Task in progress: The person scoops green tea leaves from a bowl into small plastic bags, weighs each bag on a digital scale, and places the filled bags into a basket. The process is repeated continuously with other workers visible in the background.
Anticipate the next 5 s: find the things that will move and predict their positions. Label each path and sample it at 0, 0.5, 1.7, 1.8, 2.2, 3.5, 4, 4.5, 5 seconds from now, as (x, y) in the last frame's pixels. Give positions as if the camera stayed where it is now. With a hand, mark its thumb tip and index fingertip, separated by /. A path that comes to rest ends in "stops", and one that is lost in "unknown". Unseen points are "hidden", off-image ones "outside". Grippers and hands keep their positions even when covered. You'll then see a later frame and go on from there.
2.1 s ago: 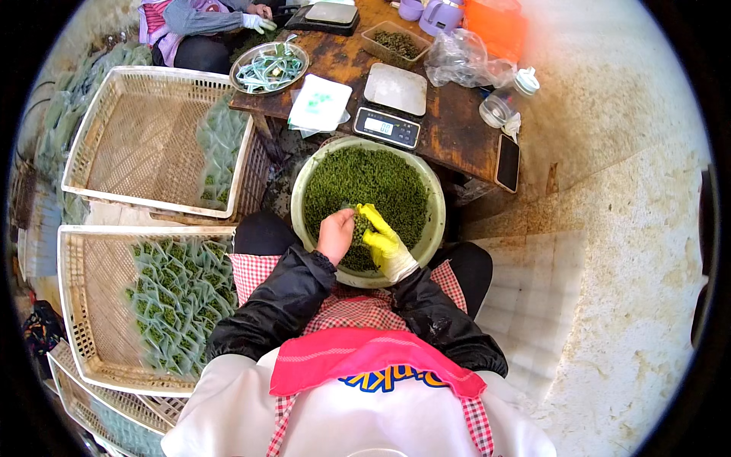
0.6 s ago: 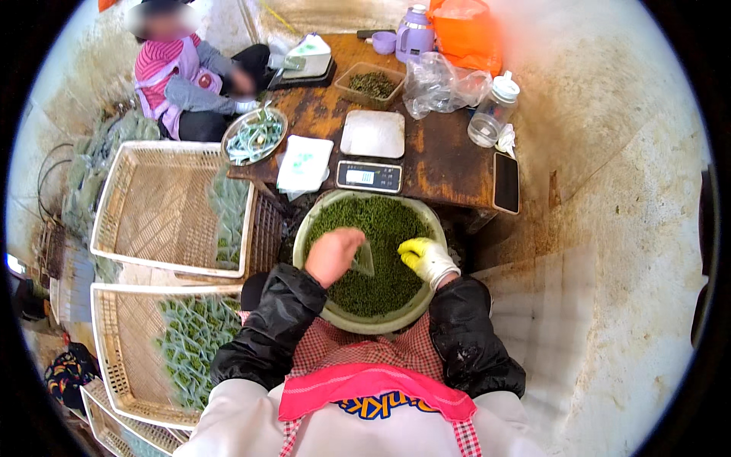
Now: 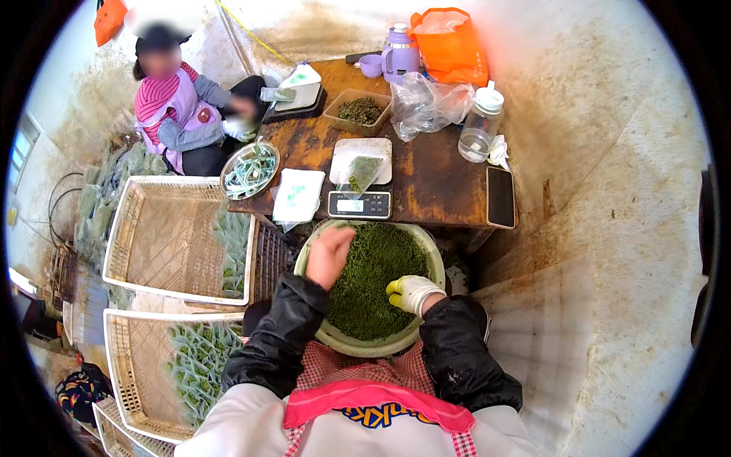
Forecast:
left hand: (349, 238)/(352, 232) (349, 278)/(352, 265) (342, 209)/(343, 204) (342, 201)/(342, 194) (347, 193)/(345, 194) (345, 191)/(346, 188) (336, 212)/(336, 205) (341, 282)/(341, 277) (344, 228)/(345, 226)

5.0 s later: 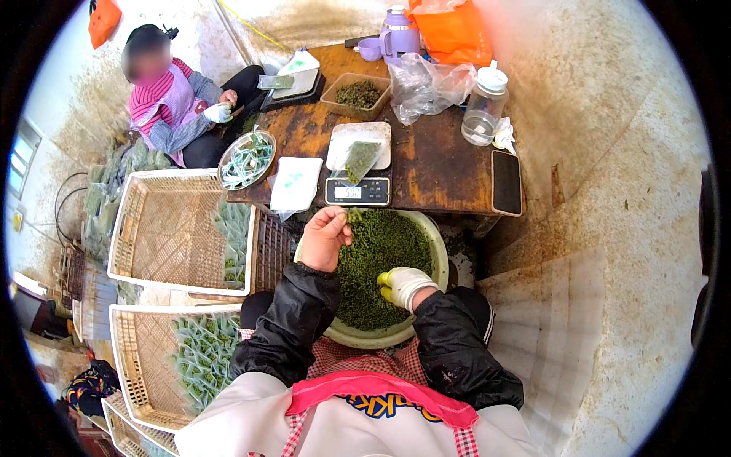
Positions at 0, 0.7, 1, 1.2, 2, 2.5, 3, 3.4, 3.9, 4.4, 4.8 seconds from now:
left hand: (343, 215)/(344, 214) (344, 178)/(341, 170) (349, 179)/(347, 176) (346, 182)/(340, 176) (364, 242)/(363, 239) (368, 264)/(366, 264) (343, 180)/(342, 174) (376, 255)/(376, 244) (366, 259)/(367, 249) (351, 185)/(351, 180) (348, 180)/(353, 172)
right hand: (385, 292)/(382, 283) (384, 295)/(382, 289) (384, 296)/(381, 290) (385, 295)/(382, 288) (373, 259)/(373, 243) (377, 266)/(377, 257) (381, 256)/(382, 249) (382, 250)/(377, 251) (377, 255)/(368, 255) (386, 257)/(390, 246) (386, 266)/(390, 257)

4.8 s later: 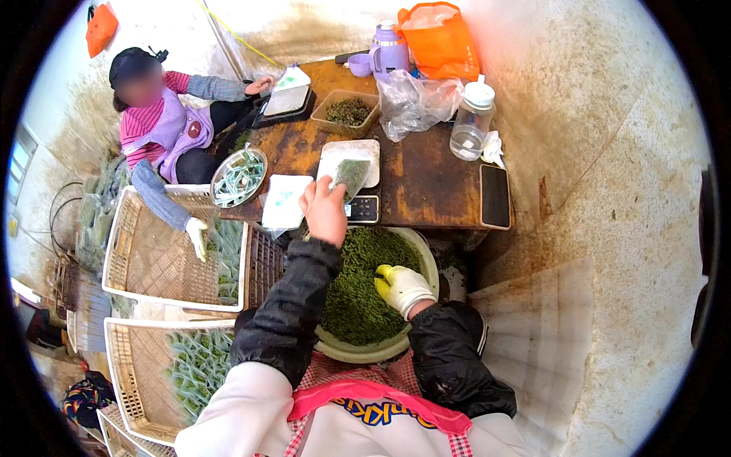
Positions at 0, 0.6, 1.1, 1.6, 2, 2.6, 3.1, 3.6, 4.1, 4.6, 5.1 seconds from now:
small clear plastic bag of tea leaves: (351, 177) (351, 177) (351, 177) (349, 223) (331, 322) (220, 383) (179, 400) hidden hidden hidden hidden
small clear plastic bag: hidden hidden hidden hidden hidden hidden hidden (264, 211) (258, 200) (316, 280) (331, 301)
left hand: (338, 198)/(343, 189) (343, 290)/(346, 283) (337, 270)/(344, 255) (338, 243)/(344, 232) (323, 320)/(328, 313) (272, 319)/(266, 314) (180, 403)/(181, 405) (198, 291)/(200, 290) (271, 220)/(270, 222) (333, 309)/(331, 308) (331, 298)/(336, 293)
right hand: (377, 281)/(380, 272) (376, 286)/(378, 277) (375, 292)/(376, 282) (384, 262)/(367, 237) (363, 325)/(342, 310) (282, 321)/(257, 303) (346, 318)/(333, 307) (353, 337)/(345, 327) (364, 338)/(356, 326) (346, 302)/(343, 289) (353, 271)/(350, 248)

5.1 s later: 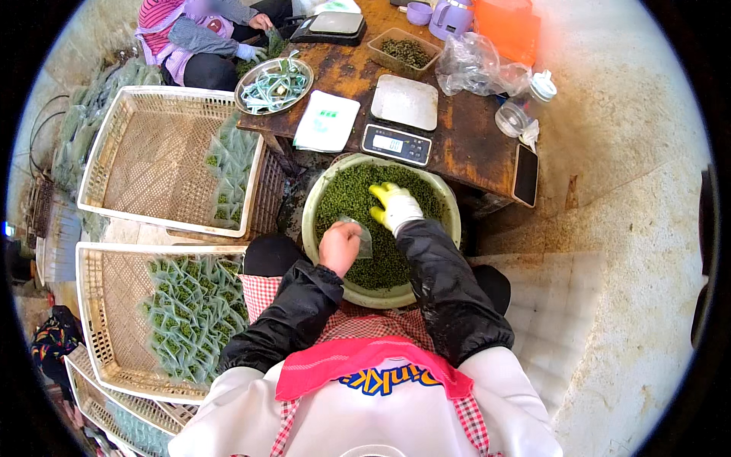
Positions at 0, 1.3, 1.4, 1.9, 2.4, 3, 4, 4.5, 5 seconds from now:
small clear plastic bag: (359, 238) (329, 210) (329, 211) (343, 217) (373, 240) (373, 233) (373, 230) (364, 225) (370, 224)
handful of green tea leaves: hidden hidden hidden hidden (394, 233) (376, 229) (380, 232) (376, 232) (385, 241)
left hand: (351, 235)/(357, 231) (319, 213)/(322, 209) (319, 214)/(322, 211) (331, 212)/(334, 210) (365, 227)/(365, 224) (360, 227)/(364, 220) (363, 232)/(373, 224) (360, 238)/(367, 226) (368, 242)/(379, 234)
right hand: (374, 211)/(375, 187) (371, 247)/(363, 232) (381, 254)/(372, 240) (369, 250)/(367, 229) (409, 222)/(406, 203) (390, 214)/(383, 195) (376, 242)/(376, 216) (379, 245)/(384, 201) (386, 245)/(396, 208)

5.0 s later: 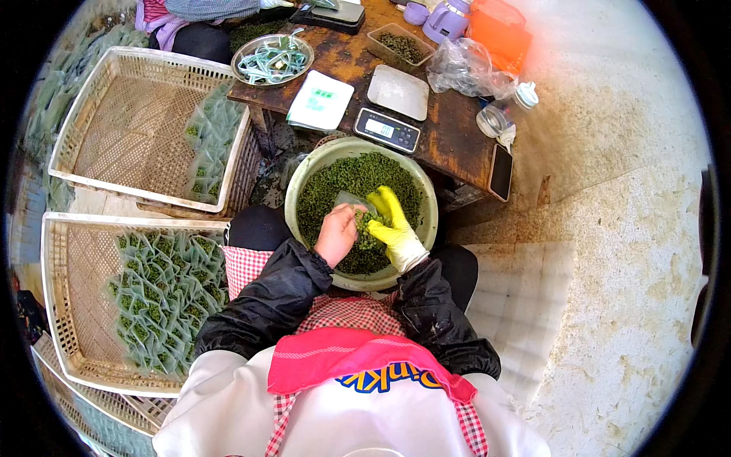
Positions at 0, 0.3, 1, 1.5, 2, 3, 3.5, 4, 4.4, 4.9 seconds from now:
small clear plastic bag: (353, 206) (352, 216) (363, 230) (361, 229) (394, 130) (395, 99) stops
left hand: (351, 223)/(362, 216) (366, 230)/(373, 220) (358, 222)/(363, 217) (354, 220)/(357, 216) (394, 119)/(400, 117) (350, 243)/(356, 237) (368, 187)/(365, 184) (385, 116)/(385, 110) (376, 132)/(380, 127) (374, 126)/(376, 122)
right hand: (370, 226)/(381, 191) (371, 216)/(372, 198) (377, 232)/(379, 205) (389, 239)/(379, 220) (396, 218)/(391, 210) (385, 236)/(380, 227) (396, 212)/(393, 203) (388, 219)/(383, 210) (385, 224)/(380, 214) (383, 227)/(378, 219)

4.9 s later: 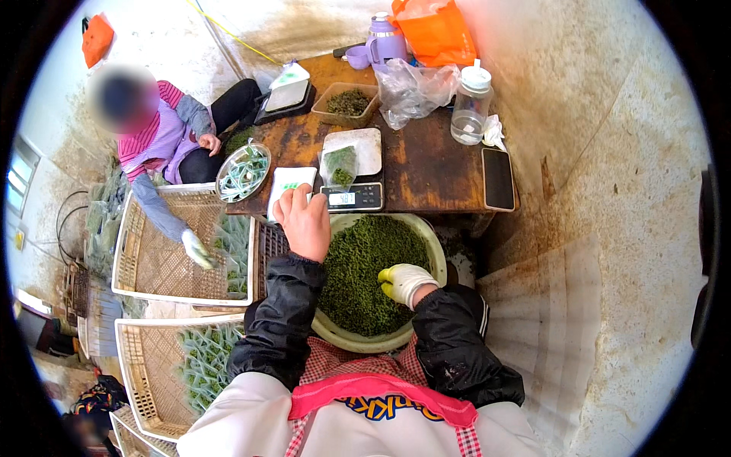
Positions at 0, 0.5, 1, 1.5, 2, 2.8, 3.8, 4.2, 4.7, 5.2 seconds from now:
left hand: (323, 206)/(322, 202) (366, 272)/(358, 266) (360, 262)/(358, 256) (359, 254)/(359, 248) (362, 258)/(361, 253) (342, 289)/(339, 287) (363, 264)/(362, 260) (340, 192)/(340, 186) (332, 182)/(335, 175) (325, 202)/(326, 191)
right hand: (385, 287)/(383, 279) (394, 269)/(394, 261) (390, 271)/(389, 263) (393, 246)/(389, 225) (385, 253)/(381, 247) (254, 172)/(245, 161) (380, 268)/(370, 241) (399, 241)/(394, 238) (378, 253)/(376, 244) (376, 256)/(373, 249)

